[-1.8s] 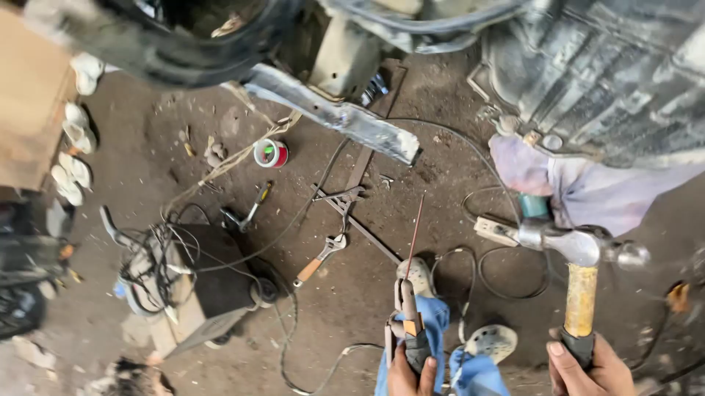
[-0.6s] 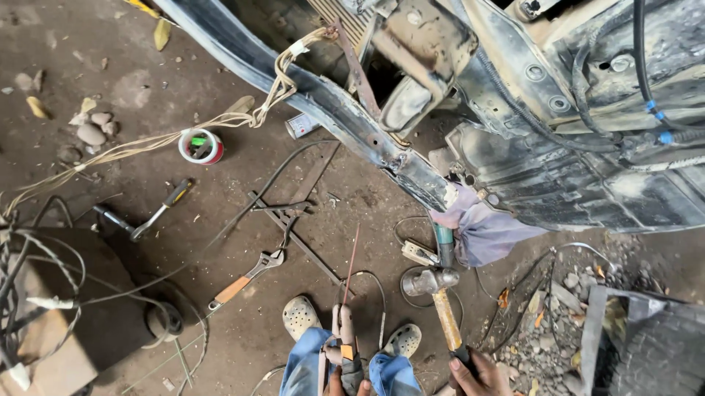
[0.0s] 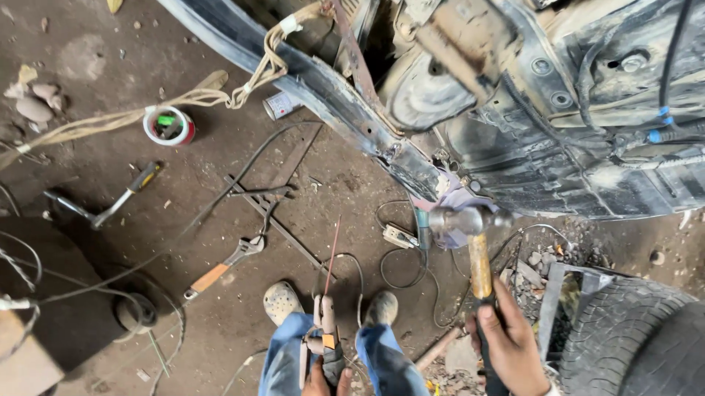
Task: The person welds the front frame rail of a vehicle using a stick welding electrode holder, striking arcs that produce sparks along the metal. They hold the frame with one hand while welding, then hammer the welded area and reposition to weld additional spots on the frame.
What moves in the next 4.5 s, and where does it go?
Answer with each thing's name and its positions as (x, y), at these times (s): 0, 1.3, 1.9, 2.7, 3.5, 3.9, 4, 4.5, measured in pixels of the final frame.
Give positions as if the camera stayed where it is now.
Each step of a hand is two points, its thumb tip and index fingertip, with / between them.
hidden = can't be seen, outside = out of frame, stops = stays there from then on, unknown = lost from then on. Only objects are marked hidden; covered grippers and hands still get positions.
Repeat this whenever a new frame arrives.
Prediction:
welding electrode holder with rod: (328, 341) (360, 346) (361, 352) (289, 313) (238, 338) (235, 329) (242, 321) (270, 316)
ball-peen hammer: (481, 280) (450, 210) (463, 217) (350, 222) (340, 221) stops
metal locking pliers: (268, 196) (268, 196) (268, 196) (268, 196) (263, 193) (278, 184) (286, 187) (348, 298)
left hand: (347, 370)/(321, 354) (384, 372)/(354, 362) (388, 372)/(359, 358) (312, 323)/(293, 319) (264, 338)/(239, 337) (262, 329)/(242, 328) (272, 323)/(244, 333) (301, 325)/(285, 323)
right hand: (482, 310)/(489, 275) (485, 209)/(460, 212) (481, 225)/(463, 223) (350, 249)/(346, 231) (257, 189)/(263, 202) (268, 192)/(274, 210) (278, 197)/(279, 207) (364, 296)/(358, 283)

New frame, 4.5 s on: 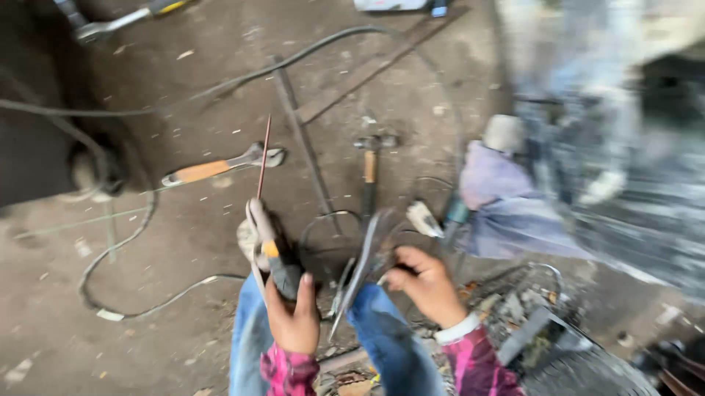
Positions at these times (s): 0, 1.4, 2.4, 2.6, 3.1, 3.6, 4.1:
welding electrode holder with rod: (271, 250) (488, 314) (465, 311) (456, 301) (446, 311) (446, 306) (443, 305)
metal locking pliers: (365, 266) (595, 310) (696, 213) (678, 212) outside (671, 188) outside
left hand: (307, 277)/(285, 266) (559, 357)/(494, 329) (527, 349)/(472, 325) (516, 338)/(458, 320) (507, 345)/(453, 327) (505, 342)/(451, 323) (501, 344)/(450, 320)
right hand: (393, 274)/(390, 255) outside/(573, 314) outside/(663, 208) outside/(634, 206) outside outside outside/(658, 232)

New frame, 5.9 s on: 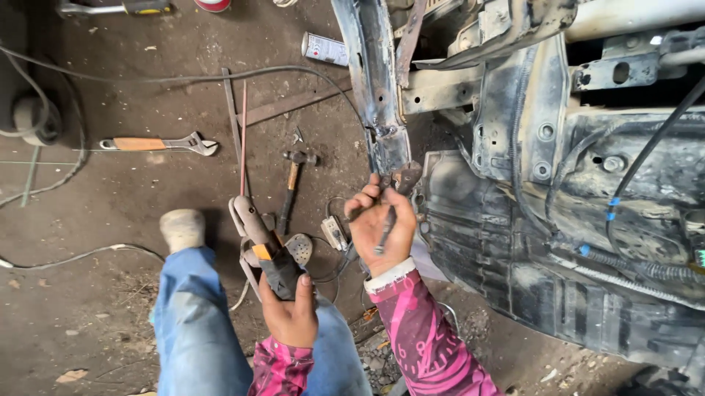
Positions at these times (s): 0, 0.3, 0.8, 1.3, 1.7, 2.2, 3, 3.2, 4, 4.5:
welding electrode holder with rod: (263, 251) (257, 251) (246, 259) (259, 258) (262, 257) (246, 261) (305, 337) (320, 352) (410, 352) (477, 353)
metal locking pliers: (389, 208) (407, 209) (421, 208) (404, 206) (407, 206) (411, 205) (410, 200) (410, 200) (400, 198) (396, 199)
left hand: (305, 277)/(276, 262) (301, 287)/(269, 265) (282, 296)/(258, 274) (295, 290)/(269, 274) (297, 292)/(268, 272) (280, 293)/(252, 275) (324, 365)/(288, 335) unknown
right hand: (398, 190)/(377, 178) (421, 204)/(383, 189) (429, 205)/(393, 206) (397, 197)/(388, 199) (409, 194)/(385, 199) (414, 202)/(386, 212) (330, 353)/(327, 325) (313, 375)/(325, 334) unknown

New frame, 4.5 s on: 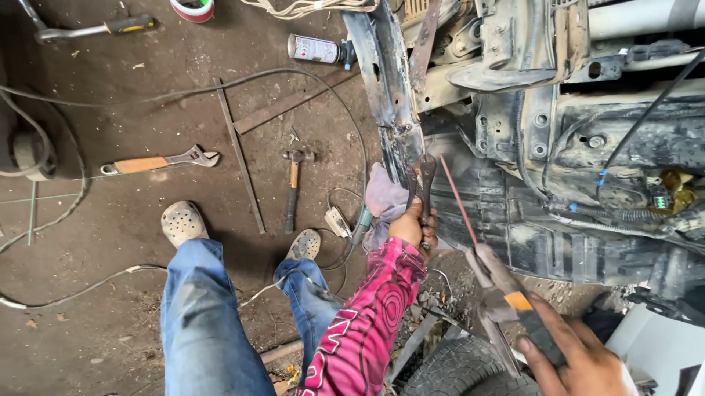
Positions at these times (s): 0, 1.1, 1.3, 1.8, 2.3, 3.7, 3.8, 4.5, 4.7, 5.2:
welding electrode holder with rod: (515, 303) (480, 271) (477, 266) (470, 263) (457, 259) (453, 258) (456, 252) (453, 212) (451, 202) (443, 203)
right hand: (521, 343)/(538, 299) (491, 310)/(493, 254) (487, 308)/(491, 249) (483, 307)/(484, 246) (470, 304)/(471, 242) (468, 302)/(471, 242) (467, 301)/(470, 239) (465, 261)/(472, 196) (465, 248)/(471, 191) (459, 253)/(460, 192)

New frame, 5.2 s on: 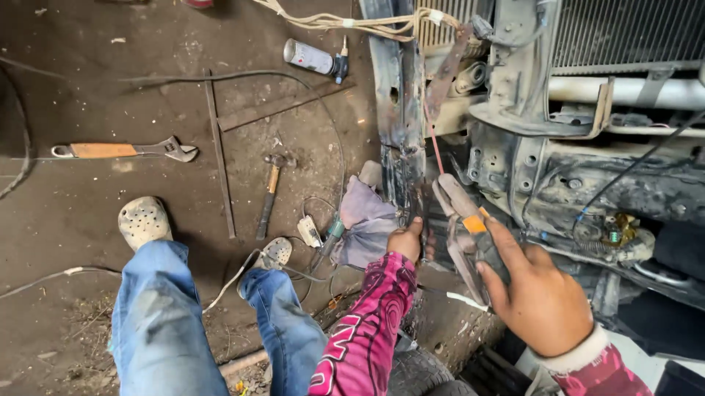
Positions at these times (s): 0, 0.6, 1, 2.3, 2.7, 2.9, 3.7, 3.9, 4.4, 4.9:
welding electrode holder with rod: (473, 227) (475, 233) (475, 230) (511, 291) (507, 299) (495, 290) (485, 276) stops
right hand: (483, 272)/(491, 219) (482, 274)/(492, 224) (483, 274)/(488, 221) (520, 331)/(534, 285) (515, 338)/(530, 295) (503, 327)/(514, 281) (496, 310)/(505, 269) stops

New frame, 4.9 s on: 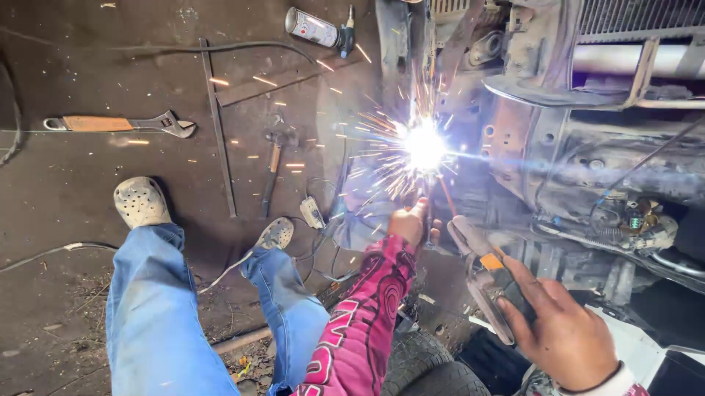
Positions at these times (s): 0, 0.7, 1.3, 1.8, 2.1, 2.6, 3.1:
welding electrode holder with rod: (490, 264) (485, 268) (490, 264) (491, 270) (489, 267) (492, 265) (526, 285)
right hand: (500, 305)/(509, 258) (497, 308)/(506, 259) (501, 303)/(510, 255) (505, 310)/(512, 260) (501, 308)/(509, 259) (503, 304)/(511, 257) (529, 324)/(547, 281)

